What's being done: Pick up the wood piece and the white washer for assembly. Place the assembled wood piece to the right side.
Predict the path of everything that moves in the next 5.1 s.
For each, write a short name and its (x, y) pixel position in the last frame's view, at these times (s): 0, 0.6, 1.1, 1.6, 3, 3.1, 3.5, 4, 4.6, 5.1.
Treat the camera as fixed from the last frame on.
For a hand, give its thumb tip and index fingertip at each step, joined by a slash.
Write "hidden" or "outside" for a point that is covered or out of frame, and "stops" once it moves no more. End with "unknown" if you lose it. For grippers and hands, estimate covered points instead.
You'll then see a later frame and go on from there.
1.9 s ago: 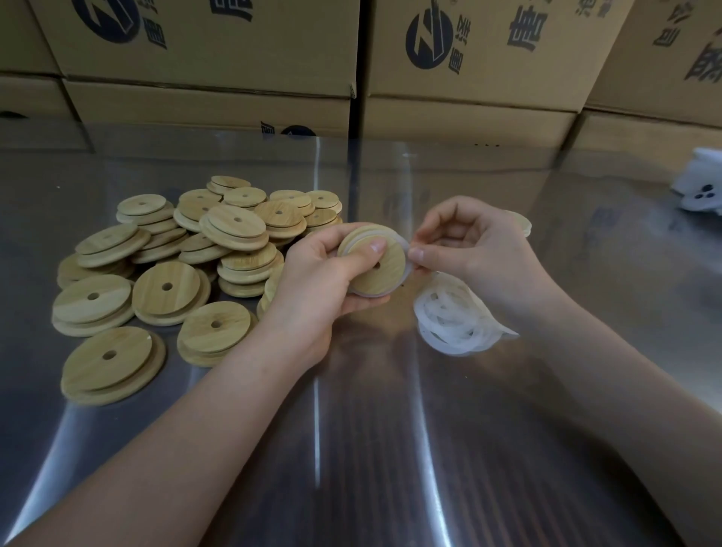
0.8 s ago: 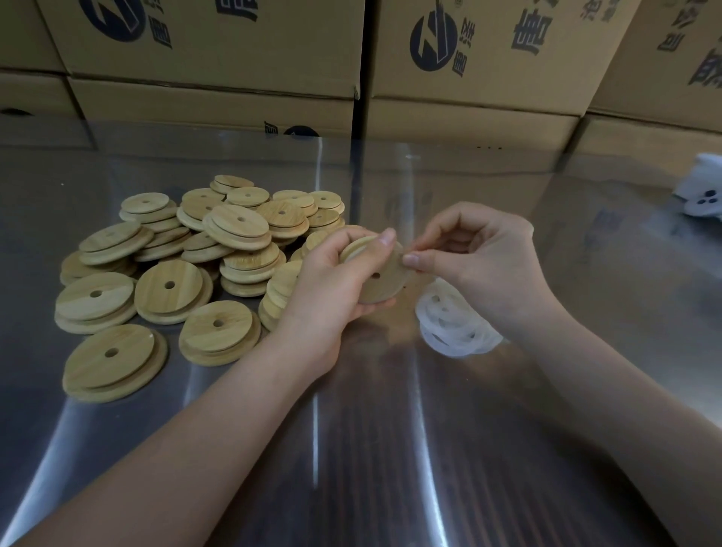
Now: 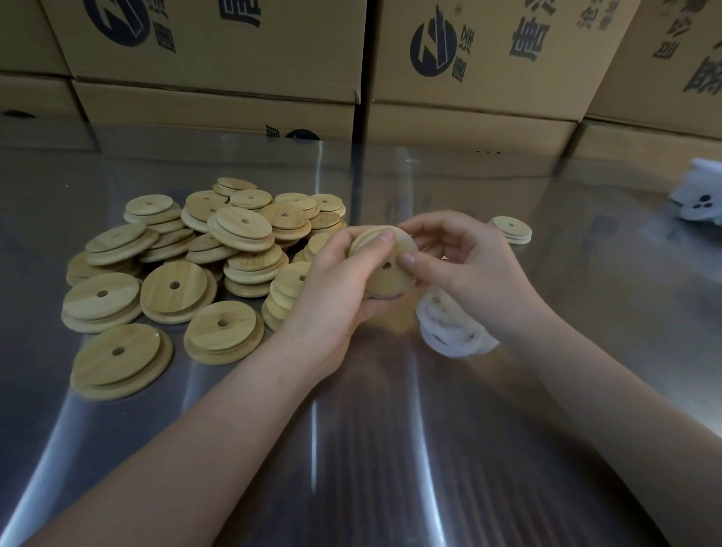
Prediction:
round wooden lid with hole: (384, 262) (468, 211) (495, 252) (509, 247) (527, 250) stops
white silicone ring washer: (385, 263) (471, 211) hidden hidden hidden hidden hidden hidden hidden hidden
round wooden lid with hole: (299, 280) (299, 280) (299, 280) hidden (329, 278) (344, 275) (371, 272) (372, 271) (368, 257) (381, 257)
white silicone ring washer: hidden (451, 269) (451, 269) (451, 269) (449, 271) (449, 271) (452, 265) (441, 237) (402, 257) (381, 264)
left hand: (389, 236)/(397, 235) (398, 268)/(416, 260) (396, 280)/(424, 283) (360, 275)/(355, 255) (360, 276)/(351, 233) (373, 273)/(356, 231) (405, 271)/(371, 240) (413, 247)/(382, 250) (363, 236)/(371, 235) (407, 264)/(395, 215)
right hand: (398, 257)/(397, 233) (487, 210)/(481, 197) (505, 247)/(509, 244) (497, 247)/(527, 244) (459, 262)/(458, 269) (461, 262)/(460, 268) (466, 251)/(465, 256) (470, 220)/(473, 219) (431, 229)/(433, 230) (410, 241)/(413, 241)

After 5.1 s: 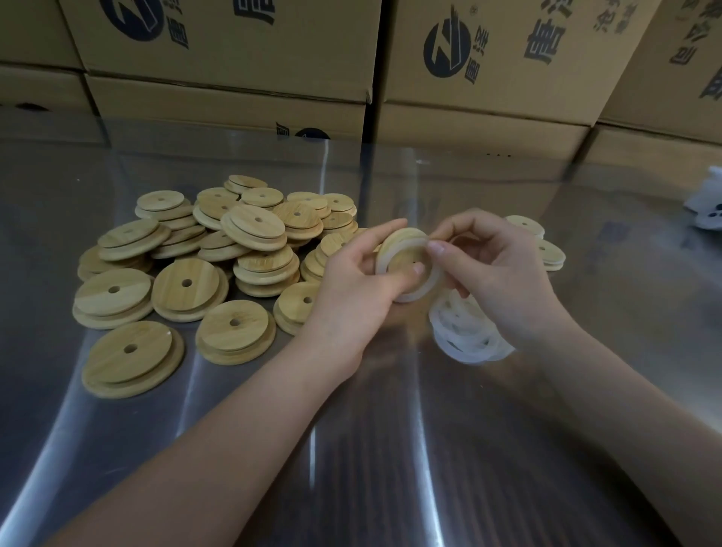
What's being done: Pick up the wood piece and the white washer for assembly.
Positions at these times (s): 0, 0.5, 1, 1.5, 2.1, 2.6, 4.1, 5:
round wooden lid with hole: (404, 261) (411, 262) (408, 261) (406, 264) (398, 255) (393, 259) (397, 257) (389, 251)
white silicone ring washer: (408, 268) (416, 264) (415, 262) (416, 265) (401, 254) (395, 255) (400, 262) (394, 254)
left hand: (423, 268)/(412, 217) (418, 253)/(424, 216) (409, 251)/(427, 222) (410, 252)/(421, 226) (398, 243)/(417, 206) (391, 249)/(399, 206) (406, 272)/(420, 246) (410, 251)/(412, 230)
right hand: (428, 244)/(431, 244) (436, 235)/(441, 233) (438, 238)/(440, 237) (434, 243)/(433, 239) (427, 246)/(427, 229) (428, 248)/(419, 237) (433, 257)/(431, 256) (422, 254)/(419, 251)

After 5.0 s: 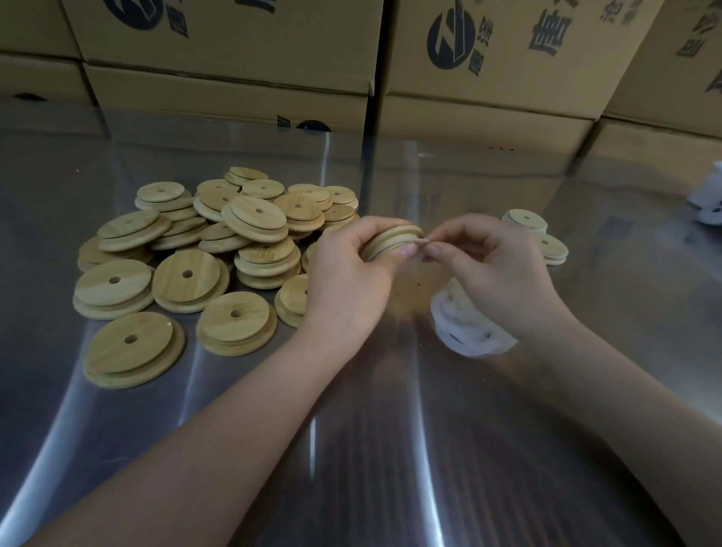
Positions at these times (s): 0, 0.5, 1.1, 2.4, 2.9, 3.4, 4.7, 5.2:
round wooden lid with hole: (391, 242) (401, 251) (390, 243) (388, 247) (393, 259) (397, 259) stops
white silicone ring washer: (397, 246) (405, 257) (396, 245) (393, 249) (398, 260) stops
left hand: (413, 243)/(415, 222) (415, 259)/(422, 238) (415, 239)/(419, 226) (409, 249)/(411, 230) (409, 251)/(410, 230) (408, 249)/(411, 230) (398, 243)/(395, 232) (399, 242)/(402, 229)
right hand: (425, 246)/(422, 243) (434, 251)/(434, 251) (421, 248)/(423, 243) (421, 255)/(424, 254) (429, 255)/(430, 255) (432, 252)/(432, 253) (434, 248)/(448, 232) (432, 245)/(451, 233)

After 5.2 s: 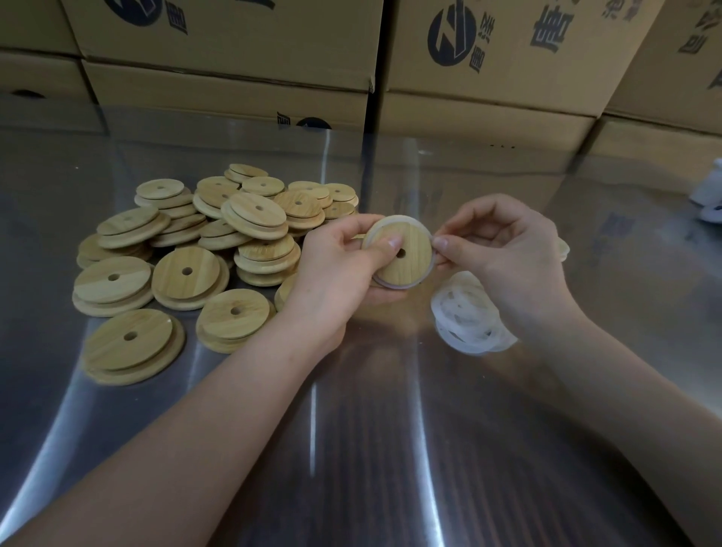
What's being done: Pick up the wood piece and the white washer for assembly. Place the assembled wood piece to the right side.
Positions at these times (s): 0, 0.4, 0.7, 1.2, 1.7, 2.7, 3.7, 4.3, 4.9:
round wooden lid with hole: (398, 252) (400, 267) (403, 260) (411, 252) (464, 217) (500, 241) (517, 241) (522, 239) (528, 238)
white silicone ring washer: (400, 253) (403, 267) (404, 260) (410, 254) (463, 218) (500, 244) (517, 243) hidden hidden
left hand: (399, 239)/(402, 226) (409, 253)/(412, 238) (403, 244)/(408, 238) (399, 240)/(410, 239) (405, 233)/(415, 249) (411, 273)/(433, 280) (411, 268)/(433, 274) (367, 261)/(368, 232) (361, 255)/(365, 251)
right hand: (432, 242)/(452, 229) (433, 247)/(464, 220) (441, 234)/(448, 219) (437, 244)/(421, 241) (486, 213)/(489, 189) (490, 246)/(507, 236) (509, 242)/(531, 237) (490, 243)/(479, 245) (454, 279)/(450, 284)

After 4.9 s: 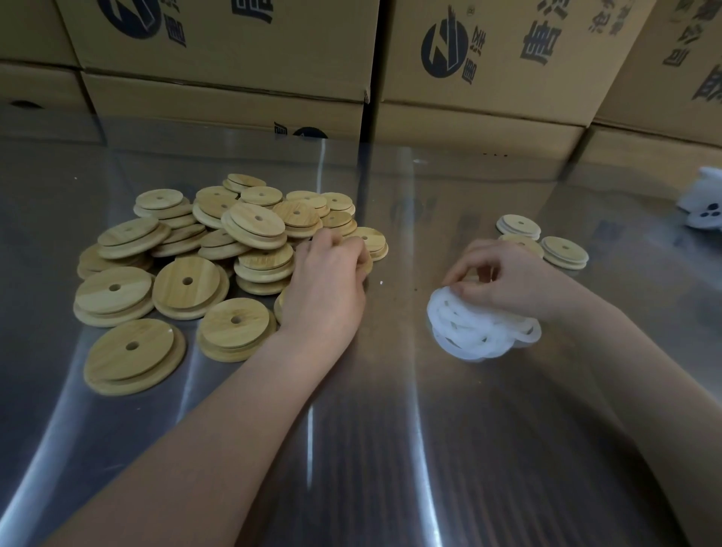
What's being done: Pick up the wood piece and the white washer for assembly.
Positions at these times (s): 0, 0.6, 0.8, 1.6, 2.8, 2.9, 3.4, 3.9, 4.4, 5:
round wooden lid with hole: (344, 255) (345, 265) (344, 253) (378, 251) (413, 267) (413, 266) (414, 264) (406, 260) (403, 258) (390, 266)
white silicone ring washer: (465, 302) (463, 289) (461, 278) (444, 258) (418, 271) (419, 270) (417, 265) (408, 259) (406, 256) (397, 275)
round wooden lid with hole: (254, 226) (254, 226) (267, 236) (310, 259) stops
left hand: (358, 264)/(363, 259) (355, 282)/(346, 231) (357, 272)/(347, 221) (416, 279)/(380, 220) (415, 267)/(420, 218) (413, 267)/(422, 218) (411, 263)/(426, 231) (399, 253)/(418, 225) (392, 249)/(411, 224) (417, 255)/(420, 252)
right hand: (450, 286)/(445, 291) (455, 267)/(458, 267) (462, 257)/(465, 260) (460, 234)/(461, 231) (430, 245)/(430, 244) (431, 243)/(431, 241) (437, 242)/(437, 242) (434, 247)/(434, 234) (433, 247)/(429, 238) (421, 262)/(413, 254)

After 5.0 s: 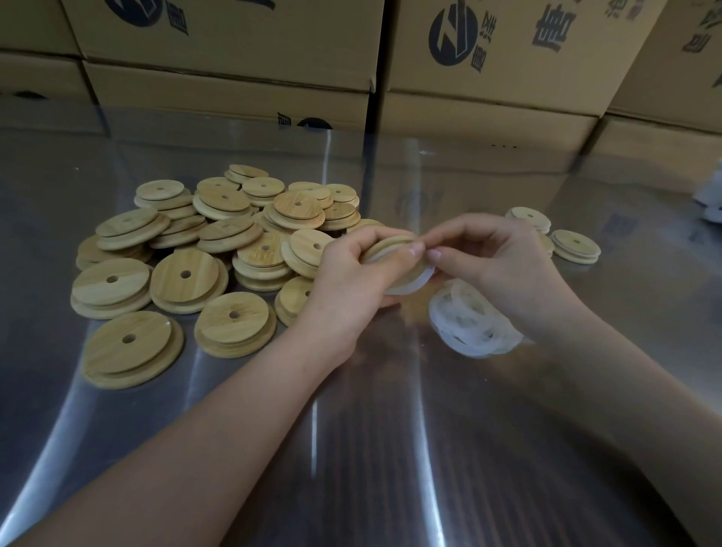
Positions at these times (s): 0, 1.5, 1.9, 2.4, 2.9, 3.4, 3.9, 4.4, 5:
round wooden lid with hole: (394, 258) (398, 250) (398, 242) (403, 241) (397, 246) (394, 241) (393, 240) (397, 241) (389, 243)
white silicone ring washer: (402, 268) (404, 257) (406, 249) (407, 252) (400, 254) (399, 247) stops
left hand: (423, 247)/(425, 244) (428, 256)/(431, 227) (429, 247)/(423, 205) (423, 256)/(428, 208) (410, 258)/(425, 231) (421, 241)/(422, 218) (408, 232)/(415, 213) (409, 240)/(422, 220) (414, 240)/(418, 226)
right hand: (426, 254)/(418, 247) (429, 247)/(423, 238) (427, 247)/(429, 239) (443, 243)/(441, 244) (431, 251)/(431, 251) (427, 246)/(429, 246) (433, 240)/(428, 240) (437, 245)/(434, 244) (420, 252)/(426, 243)

